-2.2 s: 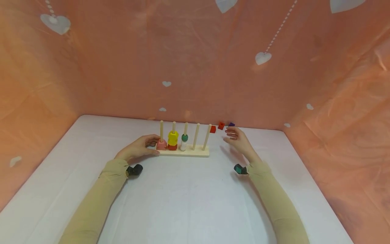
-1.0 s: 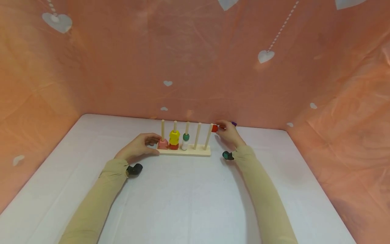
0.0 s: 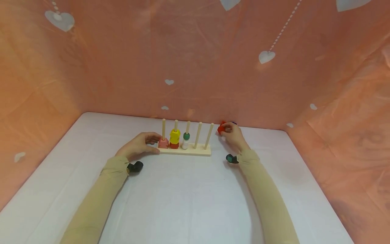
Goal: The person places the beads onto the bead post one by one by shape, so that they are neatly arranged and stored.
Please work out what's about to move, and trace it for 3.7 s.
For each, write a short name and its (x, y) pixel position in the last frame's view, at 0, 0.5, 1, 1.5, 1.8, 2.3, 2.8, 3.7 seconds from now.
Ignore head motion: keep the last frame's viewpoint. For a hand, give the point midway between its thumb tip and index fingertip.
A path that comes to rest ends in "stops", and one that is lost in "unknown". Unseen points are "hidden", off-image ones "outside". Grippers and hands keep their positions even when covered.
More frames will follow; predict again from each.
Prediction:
red cube bead: (221, 129) (224, 119) (215, 112) (203, 117) (201, 119) (200, 121) (199, 126) (195, 146)
right hand: (218, 130) (220, 119) (212, 112) (200, 118) (198, 119) (198, 121) (197, 127) (193, 146)

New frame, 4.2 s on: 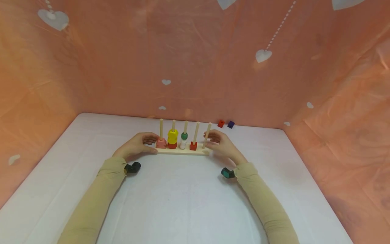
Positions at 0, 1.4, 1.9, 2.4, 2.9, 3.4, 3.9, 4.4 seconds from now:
dark blue cube bead: (231, 124) (231, 124) (228, 126) (226, 127) (226, 127) (230, 127) (231, 121) (219, 114)
right hand: (203, 139) (229, 124) (228, 124) (226, 125) (224, 127) (226, 127) (227, 122) (215, 115)

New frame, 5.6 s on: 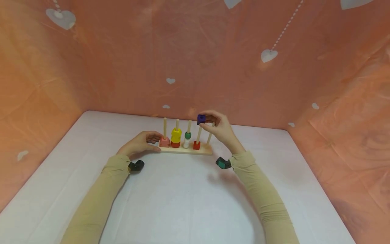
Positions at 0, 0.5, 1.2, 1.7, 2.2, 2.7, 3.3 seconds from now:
dark blue cube bead: (201, 119) (200, 127) (197, 141) stops
right hand: (198, 119) (198, 127) (195, 141) (201, 140) (226, 125) (227, 122) (223, 124)

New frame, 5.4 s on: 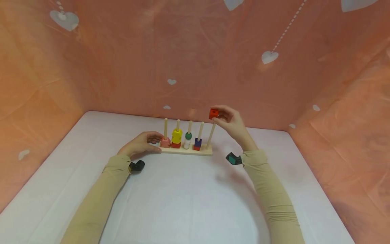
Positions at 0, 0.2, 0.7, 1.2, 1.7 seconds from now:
red cube bead: (214, 114) (208, 117) (202, 123) (202, 126) (200, 133)
right hand: (210, 114) (205, 117) (199, 123) (199, 127) (198, 133)

